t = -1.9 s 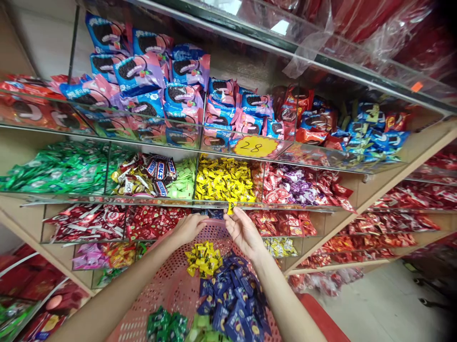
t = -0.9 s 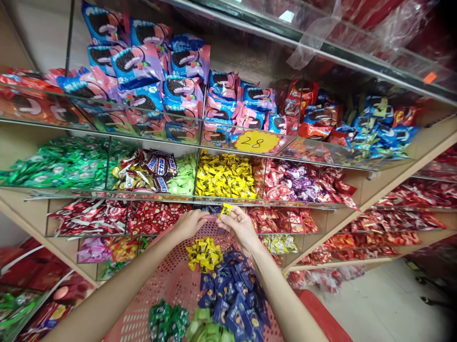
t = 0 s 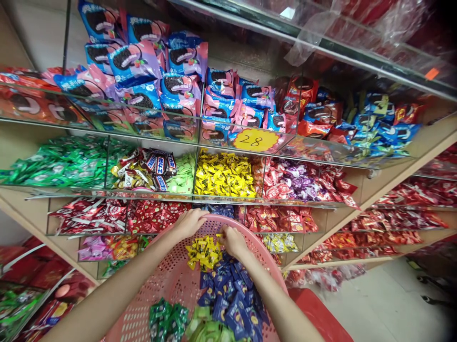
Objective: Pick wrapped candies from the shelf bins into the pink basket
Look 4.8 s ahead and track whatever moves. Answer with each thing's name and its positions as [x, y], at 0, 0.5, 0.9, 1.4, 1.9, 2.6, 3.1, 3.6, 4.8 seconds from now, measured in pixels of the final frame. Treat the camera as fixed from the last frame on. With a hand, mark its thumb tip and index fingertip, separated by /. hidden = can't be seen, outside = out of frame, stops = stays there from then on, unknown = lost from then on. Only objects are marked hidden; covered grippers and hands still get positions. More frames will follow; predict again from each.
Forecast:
pink perforated plastic basket: [196, 285] [197, 284] [197, 283] [202, 279] [205, 277] [205, 278] [196, 281] stops
yellow wrapped candy: hidden hidden hidden hidden hidden [230, 177] [213, 227] stops
left hand: [207, 218]/[211, 214] [206, 219]/[211, 213] [206, 218]/[211, 214] [205, 218]/[210, 214] [204, 218]/[209, 214] [204, 218]/[209, 215] [204, 218]/[205, 226] [210, 228]/[208, 229] [210, 227]/[209, 229]
right hand: [220, 239]/[220, 234] [218, 240]/[218, 233] [220, 239]/[219, 232] [224, 204]/[225, 208] [214, 177]/[219, 183] [231, 176]/[230, 179] [220, 221]/[221, 226] [220, 221]/[220, 225] [221, 220]/[219, 215]

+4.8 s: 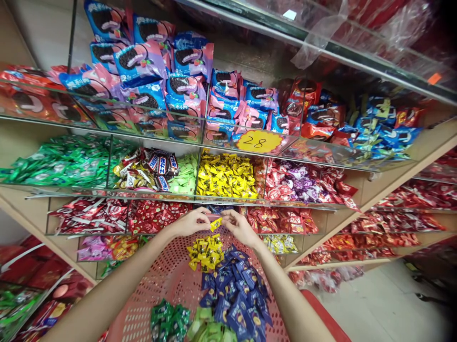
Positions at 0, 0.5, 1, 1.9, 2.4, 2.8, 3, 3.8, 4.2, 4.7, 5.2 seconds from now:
pink perforated plastic basket: [198, 285] [197, 284] [197, 284] [197, 286] [198, 286] [198, 286] [198, 286] [204, 279] stops
yellow wrapped candy: [216, 224] [217, 224] [217, 224] [218, 237] hidden hidden hidden hidden hidden hidden hidden
yellow wrapped candy: hidden hidden hidden hidden hidden hidden hidden hidden hidden [228, 182] [213, 223]
right hand: [223, 221]/[221, 216] [224, 223]/[220, 221] [224, 221]/[222, 217] [223, 234]/[216, 236] [227, 241]/[219, 242] [225, 241]/[218, 242] [224, 240]/[218, 241] [238, 180]/[238, 182] [218, 190]/[220, 191] [227, 178]/[227, 182] [221, 217]/[221, 222]

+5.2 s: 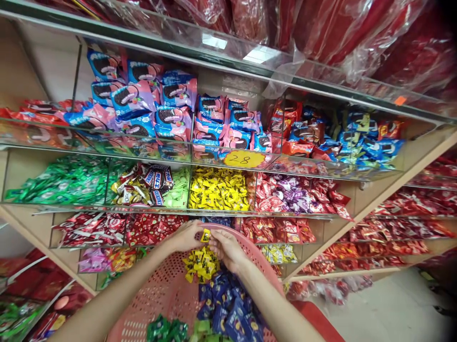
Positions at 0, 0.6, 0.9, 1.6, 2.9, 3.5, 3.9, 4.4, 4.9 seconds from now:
pink perforated plastic basket: [196, 292] [198, 291] [202, 289] [199, 295] [200, 292] [205, 287] stops
yellow wrapped candy: hidden hidden hidden hidden hidden hidden hidden [241, 202] [225, 215]
left hand: [204, 245]/[205, 238] [209, 237]/[208, 237] [210, 239]/[206, 240] [205, 231]/[206, 234] stops
right hand: [212, 230]/[213, 235] [215, 229]/[214, 233] [218, 227]/[216, 232] [217, 234]/[218, 239] [214, 256]/[212, 258] [243, 205]/[239, 207] [241, 204]/[242, 207] [243, 197]/[243, 199] [233, 217]/[234, 216]

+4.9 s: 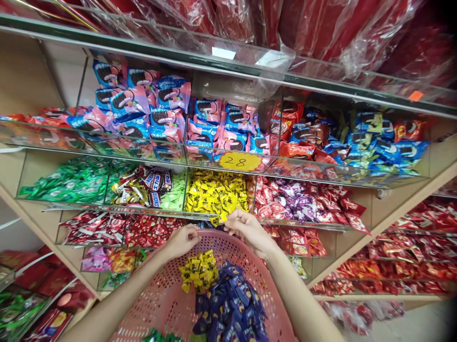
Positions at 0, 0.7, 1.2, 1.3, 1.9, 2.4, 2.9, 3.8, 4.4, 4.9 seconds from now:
yellow wrapped candy: [218, 219] [212, 257] hidden hidden hidden hidden hidden hidden hidden hidden
yellow wrapped candy: hidden hidden hidden hidden hidden hidden [217, 203] [209, 240] [208, 241] [207, 244]
left hand: [199, 238]/[198, 244] [200, 237]/[197, 245] [201, 237]/[196, 245] [202, 238]/[197, 245] [201, 238]/[197, 245] [200, 239]/[198, 244] [199, 239]/[197, 245] [204, 244]/[200, 249] [204, 248]/[200, 249] [203, 250]/[201, 250]
right hand: [226, 223]/[228, 221] [220, 261]/[219, 259] [220, 267]/[217, 268] [220, 267]/[217, 269] [219, 261]/[216, 261] [219, 212]/[218, 213] [218, 199]/[218, 203] [210, 238]/[212, 240] [212, 239]/[215, 241] [211, 238]/[210, 241]

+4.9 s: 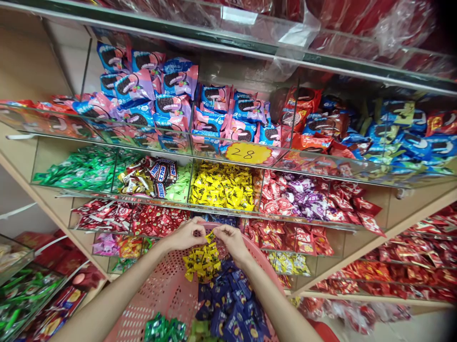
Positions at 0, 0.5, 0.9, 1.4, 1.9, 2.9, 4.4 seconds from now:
left hand: [207, 242]/[204, 241] [208, 241]/[205, 242] [208, 239]/[206, 240] [208, 239]/[205, 240] [207, 238]/[205, 239] [209, 240]/[206, 240] [209, 233]/[204, 237]
right hand: [215, 230]/[214, 233] [216, 229]/[215, 229] [216, 230]/[216, 231] [218, 229]/[217, 232] [228, 221]/[228, 236] [219, 235]/[220, 237] [214, 244]/[211, 246]

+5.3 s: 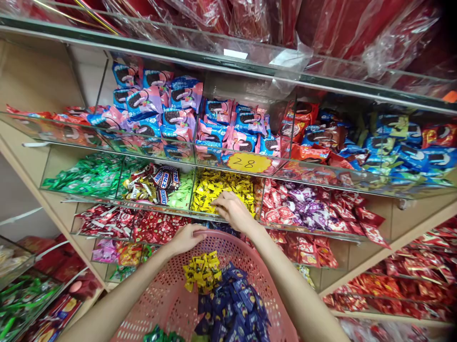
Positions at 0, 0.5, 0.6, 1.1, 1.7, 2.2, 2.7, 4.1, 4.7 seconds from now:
pink perforated plastic basket: [201, 297] [203, 297] [202, 297] [202, 298] [202, 300] [196, 308] [195, 305] [197, 295] [200, 291]
yellow wrapped candy: hidden hidden hidden hidden [214, 209] [208, 254] [211, 253] hidden hidden
right hand: [216, 208]/[211, 206] [215, 208]/[205, 201] [214, 209]/[206, 201] [208, 201]/[206, 200] [217, 209]/[217, 210] [210, 250]/[209, 254] [215, 248]/[214, 253] [222, 240]/[226, 255] [218, 195]/[217, 197]

